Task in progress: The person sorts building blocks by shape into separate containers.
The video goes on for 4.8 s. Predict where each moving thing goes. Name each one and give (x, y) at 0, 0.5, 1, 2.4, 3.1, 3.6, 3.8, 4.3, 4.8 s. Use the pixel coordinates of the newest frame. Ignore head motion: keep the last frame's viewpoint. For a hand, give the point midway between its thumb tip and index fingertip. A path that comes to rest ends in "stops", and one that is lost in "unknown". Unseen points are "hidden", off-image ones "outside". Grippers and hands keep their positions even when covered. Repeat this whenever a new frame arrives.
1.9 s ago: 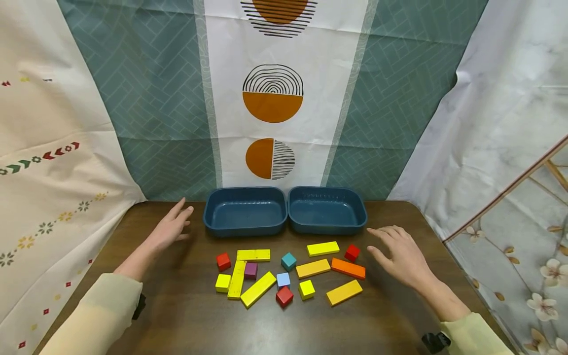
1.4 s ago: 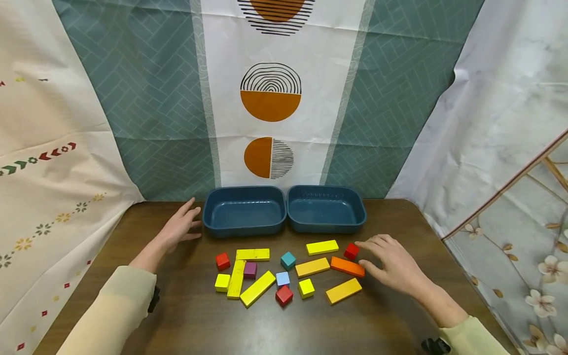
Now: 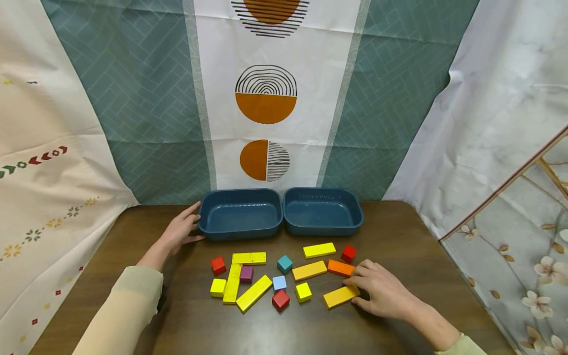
long yellow-orange block: (342, 296) (342, 297) (342, 297) (317, 224) (301, 209) (287, 205) (282, 205) (266, 205) (261, 225)
right hand: (346, 294) (348, 297) (349, 297) (324, 228) (307, 212) (294, 207) (288, 208) (273, 208) (267, 206)

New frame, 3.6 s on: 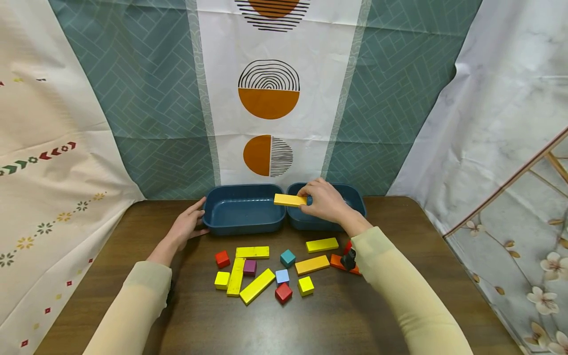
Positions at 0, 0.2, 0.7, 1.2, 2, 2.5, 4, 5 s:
long yellow-orange block: (290, 200) (285, 200) (269, 201) (264, 220) stops
right hand: (297, 203) (291, 203) (275, 203) (270, 202) (280, 198) (293, 201) (342, 230) (362, 255)

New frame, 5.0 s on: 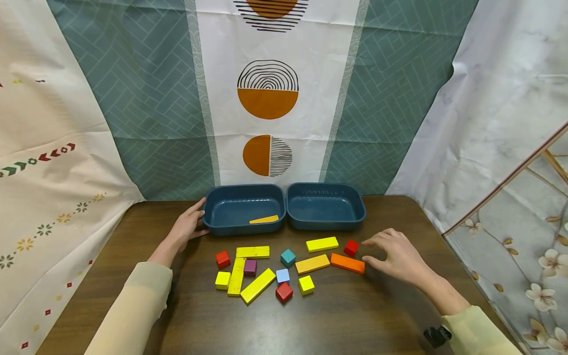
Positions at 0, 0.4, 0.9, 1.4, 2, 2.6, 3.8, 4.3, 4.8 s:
long dark orange block: (348, 263) (348, 263) (348, 263) (348, 262) (348, 263) (347, 263) (348, 246) (341, 230) (330, 220)
right hand: (361, 254) (361, 262) (358, 268) (357, 269) (357, 269) (357, 269) (359, 252) (352, 237) (340, 227)

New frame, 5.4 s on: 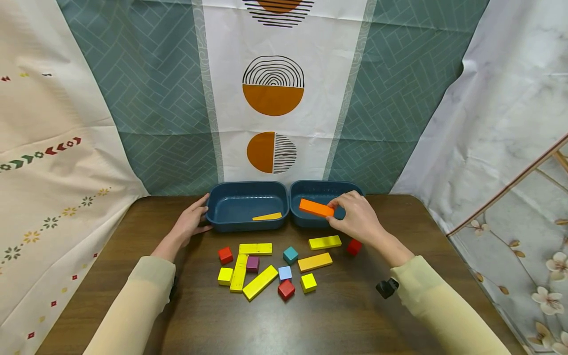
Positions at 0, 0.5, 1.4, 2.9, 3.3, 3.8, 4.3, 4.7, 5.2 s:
long dark orange block: (317, 208) (304, 200) (283, 192) (265, 202) stops
right hand: (326, 215) (313, 206) (291, 197) (277, 197) (286, 197) (304, 203) (315, 213) (320, 224) (323, 236)

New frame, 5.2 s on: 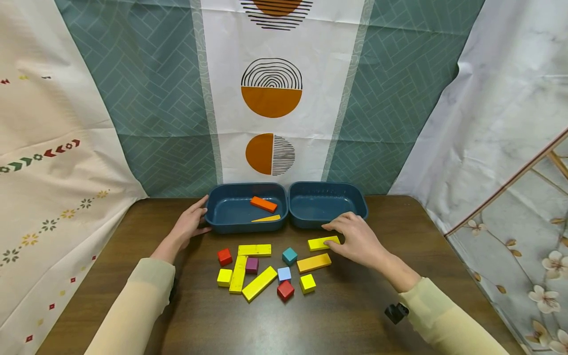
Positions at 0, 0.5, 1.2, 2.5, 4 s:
long yellow-orange block: (314, 262) (314, 262) (314, 262) (315, 265) (318, 240)
right hand: (322, 237) (323, 245) (325, 261) (324, 267) (328, 244)

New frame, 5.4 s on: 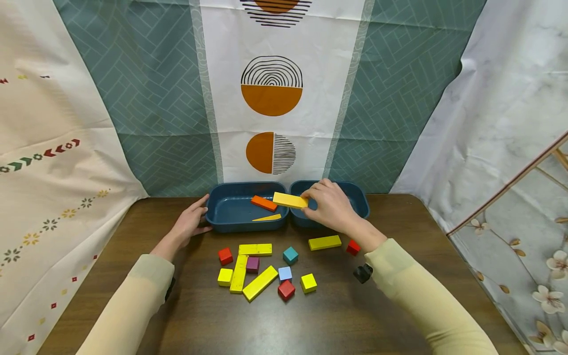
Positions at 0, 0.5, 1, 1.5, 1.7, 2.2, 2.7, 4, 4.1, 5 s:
long yellow-orange block: (290, 201) (285, 197) (280, 194) (273, 192) (270, 193) (267, 211) stops
right hand: (301, 206) (294, 202) (290, 198) (282, 197) (279, 198) (274, 192) (279, 193) (315, 216) (316, 221) (322, 256)

